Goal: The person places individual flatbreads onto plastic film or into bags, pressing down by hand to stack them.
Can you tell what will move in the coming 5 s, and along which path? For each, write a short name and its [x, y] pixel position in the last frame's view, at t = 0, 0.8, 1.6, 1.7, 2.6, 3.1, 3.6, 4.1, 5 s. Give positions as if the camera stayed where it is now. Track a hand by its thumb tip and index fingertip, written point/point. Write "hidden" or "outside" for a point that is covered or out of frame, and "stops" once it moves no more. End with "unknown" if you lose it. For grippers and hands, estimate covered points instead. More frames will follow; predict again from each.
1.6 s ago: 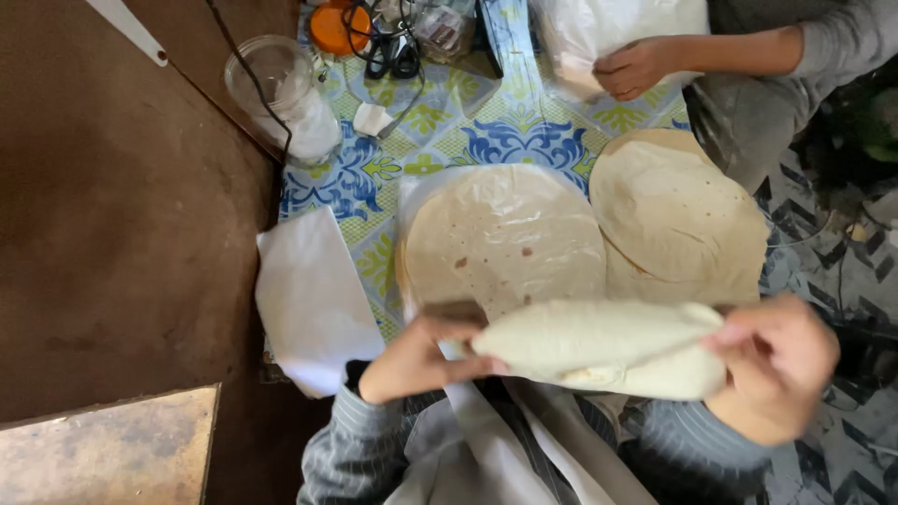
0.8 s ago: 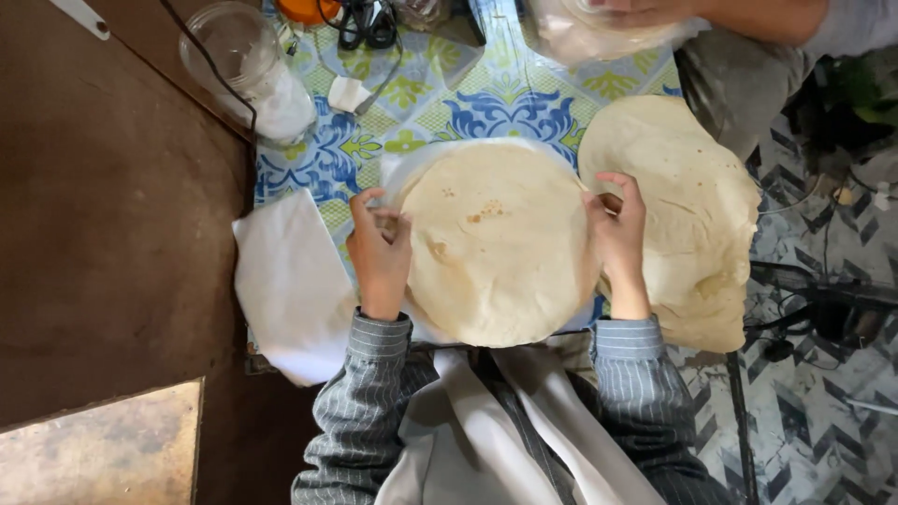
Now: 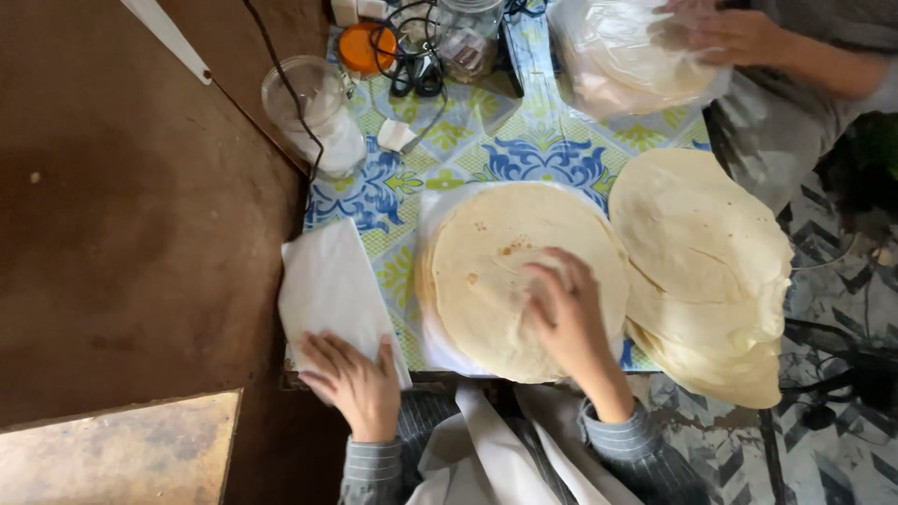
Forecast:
clear plastic sheet: [337, 304] [357, 301] [356, 298] [354, 299] [472, 293] [477, 285] [572, 256] [578, 282] [519, 267]
left hand: [384, 339]/[322, 333] [400, 350]/[366, 326] [410, 339]/[395, 330] [410, 342]/[403, 340] [398, 323]/[391, 294] [393, 316]/[388, 294] [407, 289]/[377, 267] [492, 307]/[485, 253] [451, 266]/[439, 248]
right hand: [531, 295]/[533, 266] [417, 363]/[409, 334] [430, 326]/[415, 301] [429, 326]/[414, 302] [566, 275]/[558, 246] [540, 302]/[539, 294] [665, 249]/[645, 254] [668, 319]/[576, 270] [599, 279]/[608, 248]

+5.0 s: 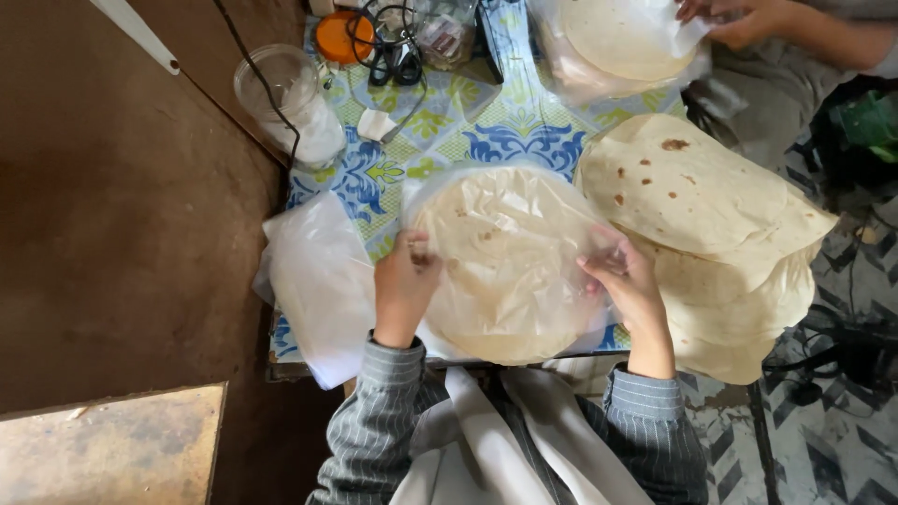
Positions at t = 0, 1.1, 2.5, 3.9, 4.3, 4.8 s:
round flatbread with dark brown spots: [695, 188] [695, 188] hidden [508, 269] stops
clear plastic sheet: [320, 288] [320, 288] [320, 288] [333, 288] [340, 291] [467, 282]
left hand: [437, 257]/[424, 239] [531, 305]/[483, 231] [516, 335]/[484, 247] [388, 288]/[355, 261] [365, 311]/[365, 296] [503, 392]/[492, 355]
right hand: [586, 264]/[594, 232] [577, 227]/[591, 200] unknown

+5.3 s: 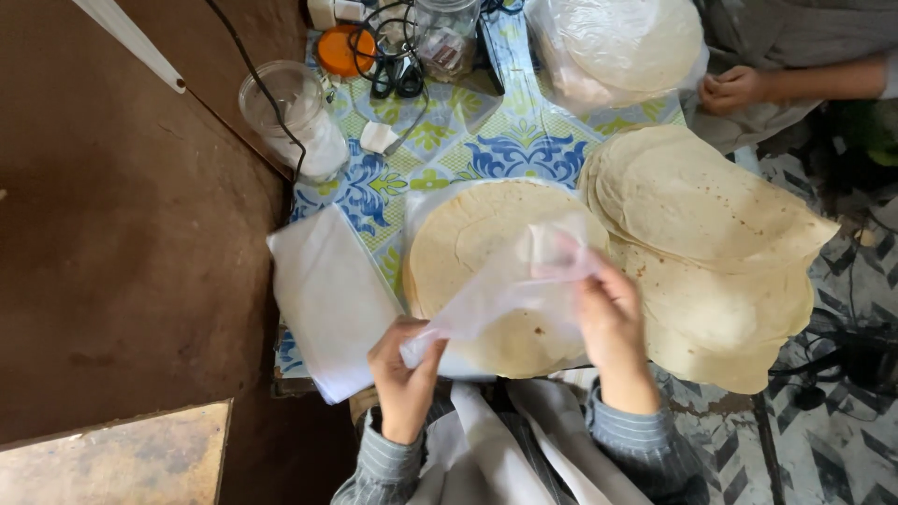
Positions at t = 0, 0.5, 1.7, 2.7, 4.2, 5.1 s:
round flatbread with one large brown spot: [716, 201] [716, 201] [716, 201] [716, 201] [626, 414] [514, 264]
clear plastic sheet: [508, 288] [533, 260] [516, 264] [509, 260] [509, 260] hidden
left hand: [441, 338]/[435, 331] [440, 304]/[439, 287] [435, 286]/[402, 241] [514, 281]/[467, 227] [525, 392]/[515, 291] [432, 260]/[422, 259]
right hand: [575, 275]/[560, 245] [614, 244]/[634, 197] [600, 273]/[606, 241] [575, 247]/[586, 219] unknown

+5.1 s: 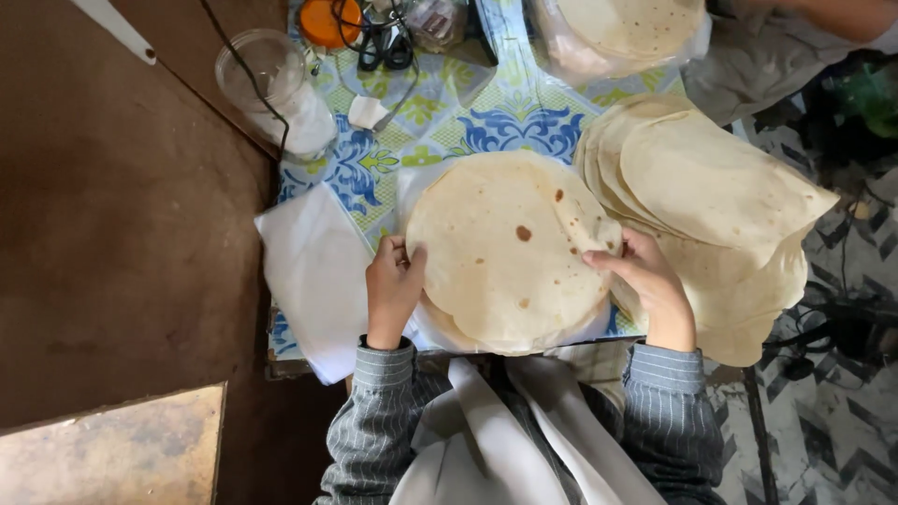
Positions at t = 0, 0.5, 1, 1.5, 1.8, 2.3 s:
left hand: [424, 246]/[413, 245] [434, 248]/[416, 244] [419, 243]/[410, 242] [446, 287]/[425, 255] [552, 484]/[579, 490] outside/[600, 494]
right hand: [590, 257]/[588, 238] [565, 236]/[559, 227] [595, 240]/[595, 227] [601, 229]/[606, 223] stops

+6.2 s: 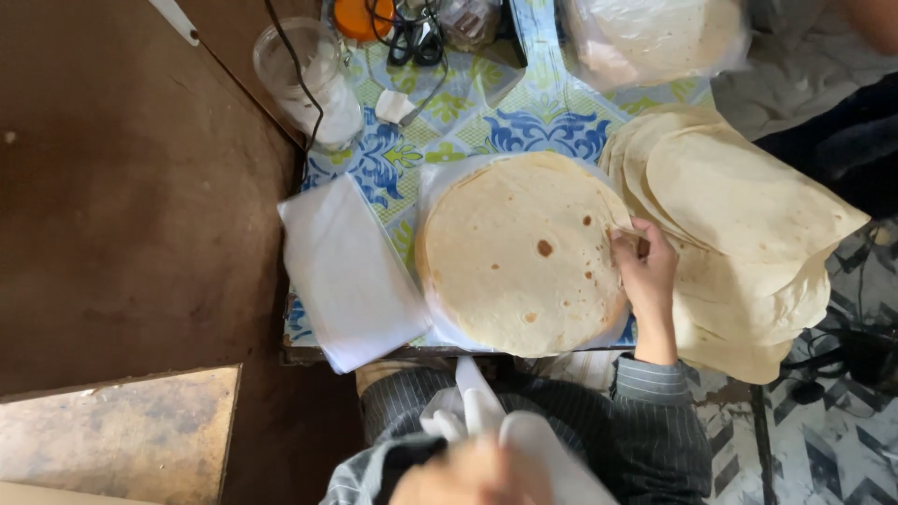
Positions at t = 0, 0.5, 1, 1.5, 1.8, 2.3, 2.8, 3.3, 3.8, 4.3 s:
clear plastic sheet: [352, 272] [352, 272] [350, 265] [344, 258] [348, 258] [391, 268] [495, 249] [536, 248] [535, 236] [525, 250]
right hand: [617, 237]/[627, 223] [606, 256]/[631, 219] [466, 316]/[458, 292] [375, 297]/[377, 260] [377, 296]/[376, 261] [477, 248]/[484, 215] [566, 237]/[563, 222] [668, 366]/[675, 301] [618, 258]/[619, 222] [608, 290]/[606, 256]

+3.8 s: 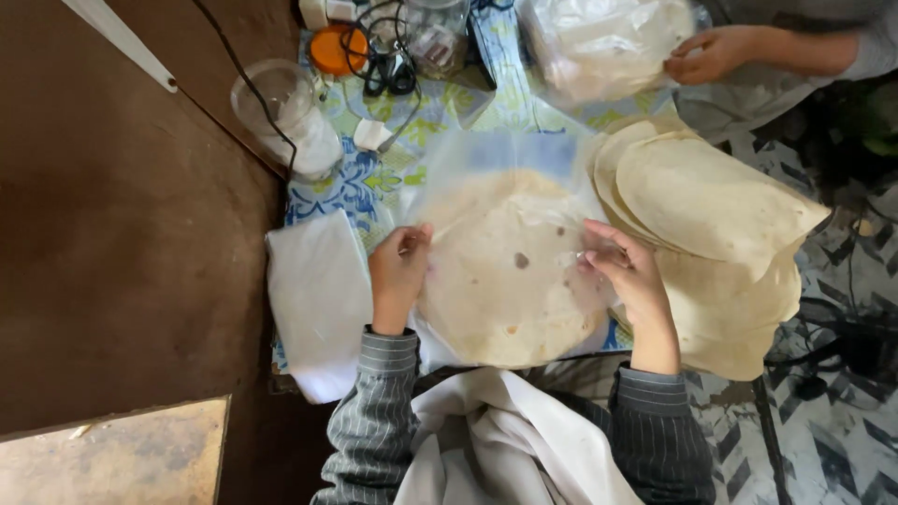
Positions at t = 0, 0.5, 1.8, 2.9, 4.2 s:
pale round flatbread: [716, 201] [716, 201] [716, 201] [779, 189] [505, 263]
clear plastic sheet: [508, 245] [500, 260] [495, 268] [495, 268] hidden
left hand: [431, 234]/[425, 240] [418, 300]/[410, 301] [515, 302]/[459, 240] [486, 461]/[519, 413] [431, 277]/[415, 261]
right hand: [590, 259]/[587, 225] [584, 291]/[578, 259] [579, 245]/[605, 212] outside/[858, 167] [586, 227]/[585, 214]

